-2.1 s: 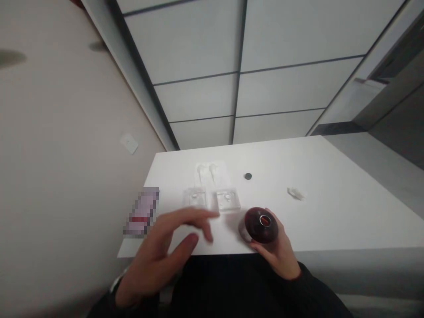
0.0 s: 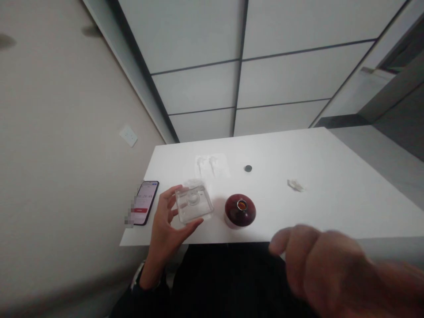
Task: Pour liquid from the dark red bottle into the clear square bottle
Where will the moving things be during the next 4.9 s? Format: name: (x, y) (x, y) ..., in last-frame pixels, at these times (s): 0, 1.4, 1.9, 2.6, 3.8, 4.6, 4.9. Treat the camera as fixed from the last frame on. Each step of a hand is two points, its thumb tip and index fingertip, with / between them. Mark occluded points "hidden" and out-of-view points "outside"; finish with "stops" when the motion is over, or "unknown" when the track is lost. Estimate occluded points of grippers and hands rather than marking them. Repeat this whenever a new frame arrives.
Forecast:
clear square bottle: (193, 205) (209, 209) (209, 207) (211, 206) stops
left hand: (201, 215)/(182, 188) (215, 223)/(218, 186) (216, 221)/(222, 186) stops
right hand: (310, 263)/(306, 240) (227, 228)/(239, 194) (227, 228)/(238, 195) unknown

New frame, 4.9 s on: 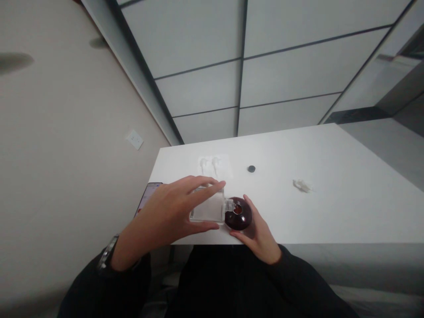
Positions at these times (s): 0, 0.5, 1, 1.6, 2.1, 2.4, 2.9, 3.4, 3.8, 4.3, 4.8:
clear square bottle: (208, 206) (209, 206) (210, 206) (213, 206) (214, 207) (215, 207) (216, 207) (219, 208) stops
left hand: (215, 222)/(222, 186) (214, 221)/(223, 186) (211, 224)/(223, 188) (214, 222)/(225, 187) (214, 222)/(227, 188) (215, 221)/(226, 188) (215, 221)/(227, 188) (220, 222)/(230, 188) (220, 222)/(232, 189) (217, 222)/(225, 188) (219, 223)/(226, 192)

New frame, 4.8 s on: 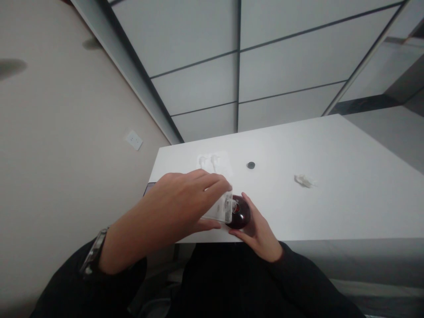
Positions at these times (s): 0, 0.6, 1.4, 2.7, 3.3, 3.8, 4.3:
clear square bottle: (217, 206) (220, 206) (225, 208) (239, 207) (246, 207) (248, 209) (251, 210)
left hand: (215, 222)/(221, 191) (217, 222)/(225, 192) (217, 221)/(231, 192) (239, 227)/(251, 199) (245, 225)/(282, 181) (247, 219)/(287, 185) (253, 213)/(290, 186)

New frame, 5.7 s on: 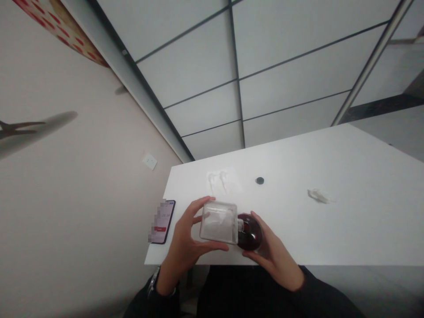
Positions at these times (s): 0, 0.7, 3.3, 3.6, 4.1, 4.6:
clear square bottle: (219, 223) (232, 224) (256, 224) (255, 223) (222, 213) (198, 203)
left hand: (229, 251)/(208, 199) (240, 251)/(234, 196) (255, 246)/(268, 196) (259, 243)/(267, 196) (230, 234)/(215, 183) (195, 212)/(187, 188)
right hand: (243, 249)/(248, 213) (243, 250)/(248, 213) (243, 249)/(245, 215) (242, 250)/(246, 213) (243, 249)/(249, 208) (279, 230)/(277, 206)

